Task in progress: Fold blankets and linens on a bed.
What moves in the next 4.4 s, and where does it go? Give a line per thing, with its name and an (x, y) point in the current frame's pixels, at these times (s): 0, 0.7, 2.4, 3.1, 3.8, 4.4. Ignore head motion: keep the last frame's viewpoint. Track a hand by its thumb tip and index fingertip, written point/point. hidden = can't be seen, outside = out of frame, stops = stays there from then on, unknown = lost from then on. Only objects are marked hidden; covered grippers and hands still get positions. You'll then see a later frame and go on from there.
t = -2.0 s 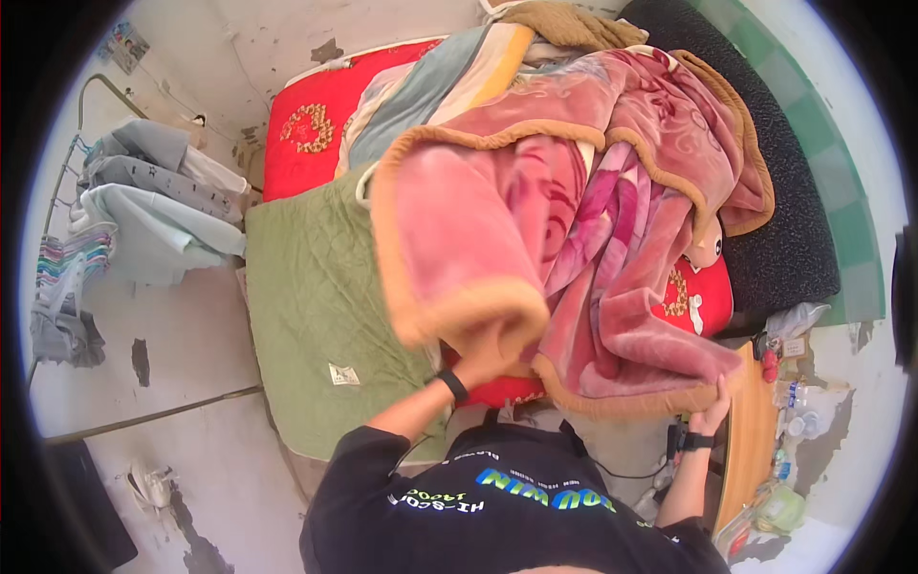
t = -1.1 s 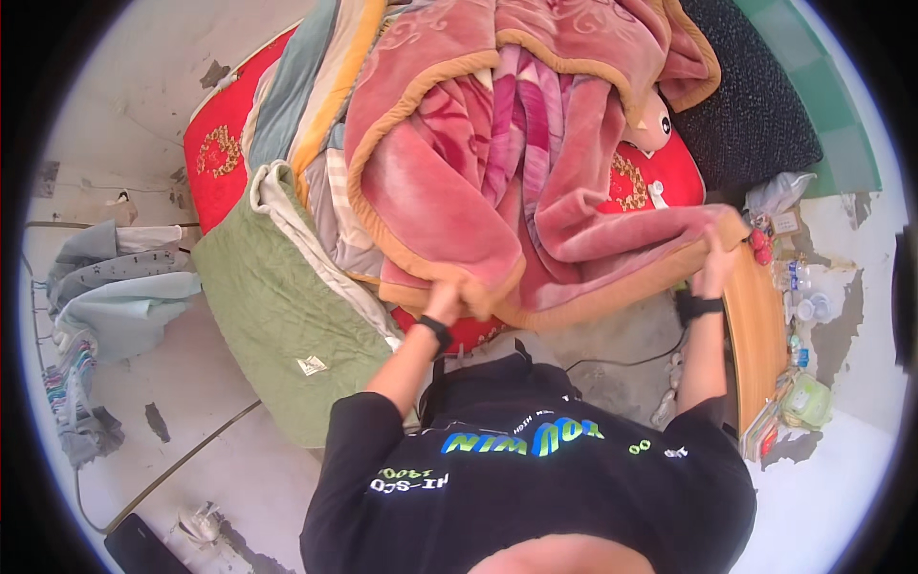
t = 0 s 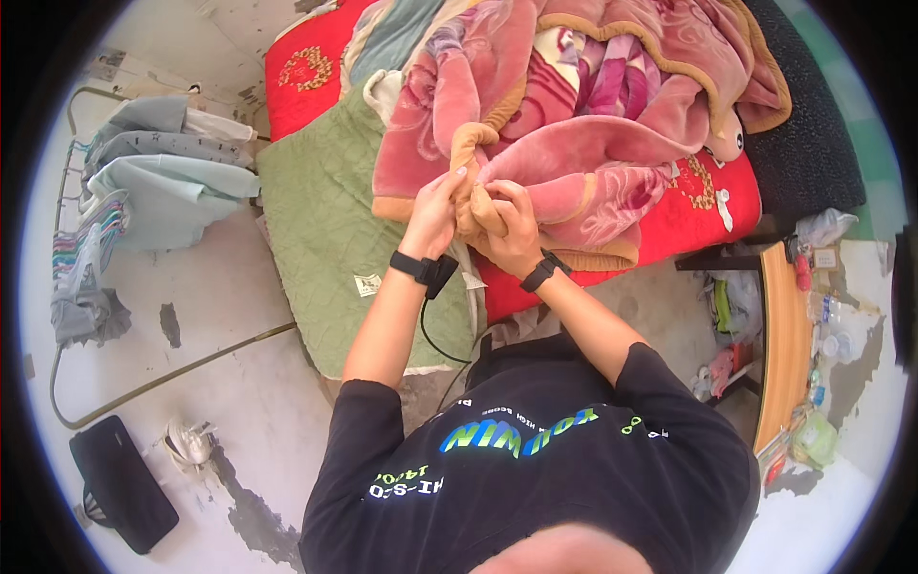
pink floral fleece blanket: (567, 108) (614, 118) (534, 162) (464, 195) (504, 198) (519, 157)
left hand: (462, 175)/(471, 171) (522, 196)/(505, 174) (117, 266)/(121, 254) (209, 293)/(207, 289) (285, 336)/(279, 340) (395, 350)/(370, 354)
right hand: (488, 215)/(490, 201) (582, 250)/(583, 236) (688, 347)/(693, 343) (654, 350)/(652, 337) (567, 372)/(566, 367) (671, 346)/(667, 347)

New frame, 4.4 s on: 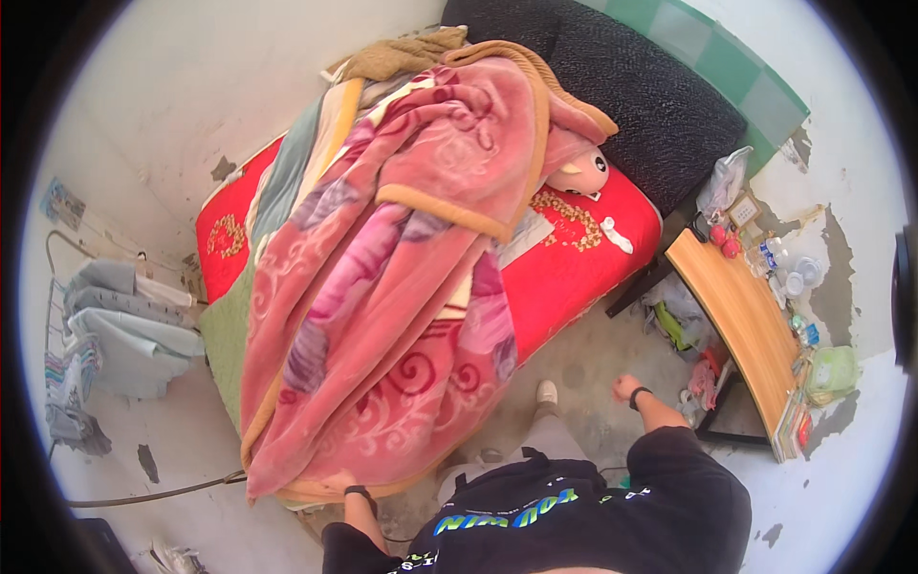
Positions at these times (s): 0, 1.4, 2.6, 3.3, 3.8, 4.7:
pink floral fleece blanket: (402, 273) (513, 136) (511, 116) (521, 144) (509, 147) (510, 123)
left hand: (337, 467)/(316, 474) (440, 127)/(446, 122) (502, 113)/(493, 109) (597, 185)/(610, 169) (590, 191)/(605, 179) (426, 291)/(433, 283)
right hand: (613, 388)/(611, 391) (619, 153)/(617, 144) (595, 146)/(590, 140) (618, 166)/(606, 172) (611, 166)/(599, 175) (730, 2)/outside

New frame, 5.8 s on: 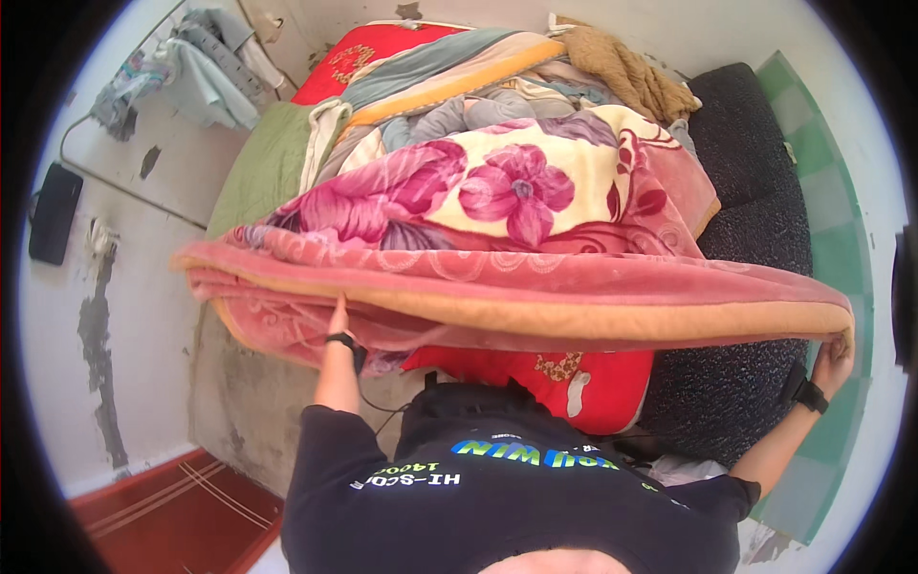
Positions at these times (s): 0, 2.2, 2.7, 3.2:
pink floral fleece blanket: (502, 230) (487, 193) (514, 173) (570, 137)
left hand: (356, 284)/(364, 304) (408, 302)/(411, 304) (422, 320)/(416, 328) (290, 308)/(276, 288)
right hand: (851, 348)/(851, 337) (665, 269)/(662, 268) (714, 228)/(729, 224) (778, 193)/(788, 189)

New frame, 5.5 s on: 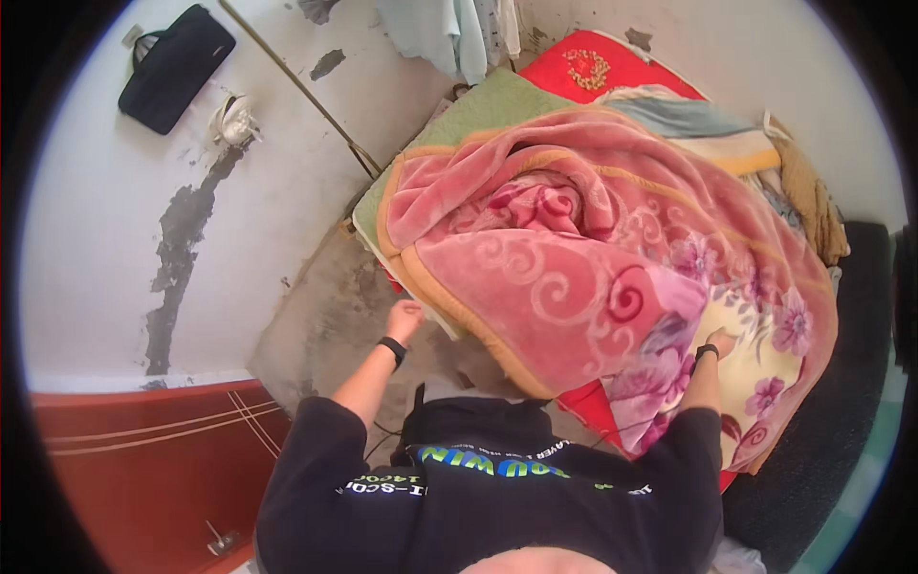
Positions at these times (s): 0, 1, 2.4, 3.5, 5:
pink floral fleece blanket: (610, 265) (554, 227) (511, 246) (618, 319) (742, 322)
left hand: (422, 313)/(420, 305) (392, 161)/(391, 178) (402, 70)/(398, 69) (428, 283)/(439, 257) (601, 432)/(594, 434)
right hand: (718, 329)/(722, 323) (536, 421)/(546, 421) (356, 369)/(364, 369) (475, 458)/(473, 453) (803, 377)/(803, 371)

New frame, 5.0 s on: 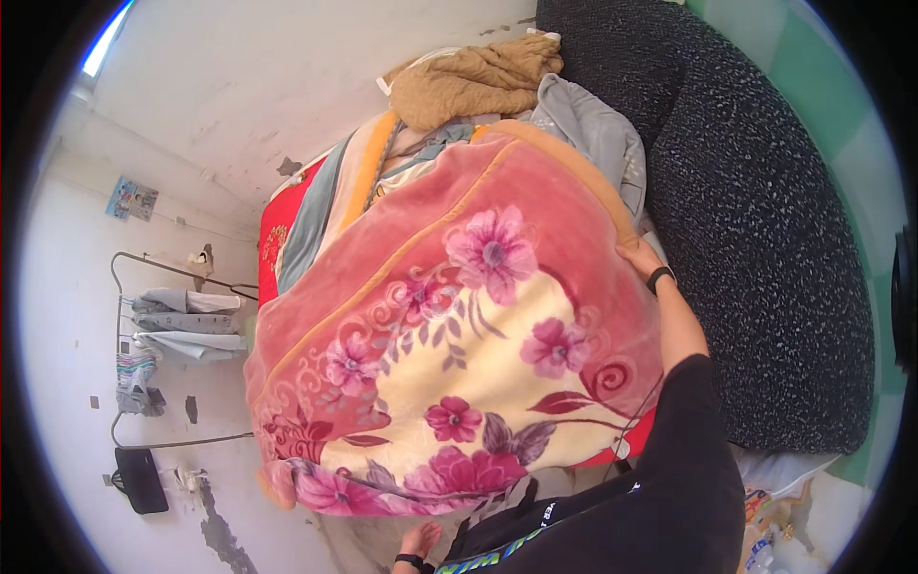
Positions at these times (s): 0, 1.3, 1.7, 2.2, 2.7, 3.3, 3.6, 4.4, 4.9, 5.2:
pink floral fleece blanket: (452, 337) (386, 391) (402, 379) (373, 393) (427, 361) (455, 363) (452, 372) (382, 412) (402, 394) (405, 388)
left hand: (425, 521)/(432, 521) (463, 426)/(436, 413) (504, 419)/(469, 400) (500, 431)/(474, 415) (514, 424)/(497, 402) (499, 466)/(495, 462) (510, 456)/(506, 451) (428, 434)/(424, 429) (451, 457)/(449, 448) (425, 450)/(409, 434)
right hand: (619, 250)/(624, 233) (505, 357)/(522, 352) (517, 300)/(522, 293) (526, 286)/(513, 271) (574, 119)/(583, 111) (629, 344)/(630, 333) (619, 357)/(621, 334) (465, 467)/(465, 448) (518, 490)/(510, 475) (516, 514)/(507, 499)

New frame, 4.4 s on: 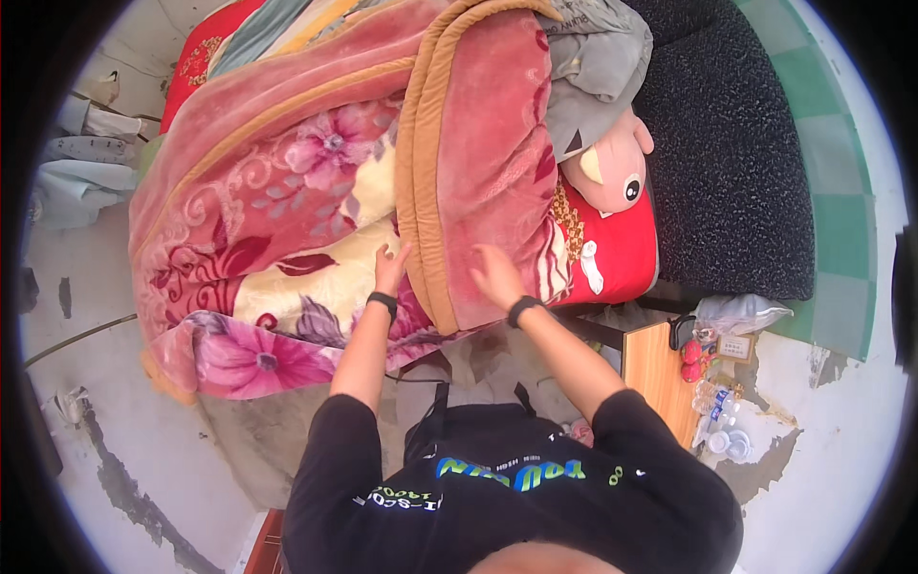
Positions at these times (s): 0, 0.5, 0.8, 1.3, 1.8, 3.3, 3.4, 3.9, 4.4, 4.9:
pink floral fleece blanket: (351, 208) (385, 184) (385, 181) (361, 162) (330, 140) (361, 181) (395, 181) (427, 181) (419, 177) (404, 185)
left hand: (408, 243)/(391, 244) (441, 271)/(433, 261) (399, 267)/(380, 243) (525, 81)/(505, 70) (623, 14)/(627, 5) (308, 43)/(298, 18) (349, 15)/outside outside outside/(332, 10) (370, 40)/(363, 41)
right hand: (472, 276)/(473, 250) (511, 319)/(503, 299) (503, 354)/(492, 335) (529, 319)/(531, 309) (503, 250)/(520, 228) (562, 298)/(559, 308) (573, 300)/(558, 309) (583, 307)/(578, 301) (595, 329)/(594, 321) (569, 337)/(569, 331)

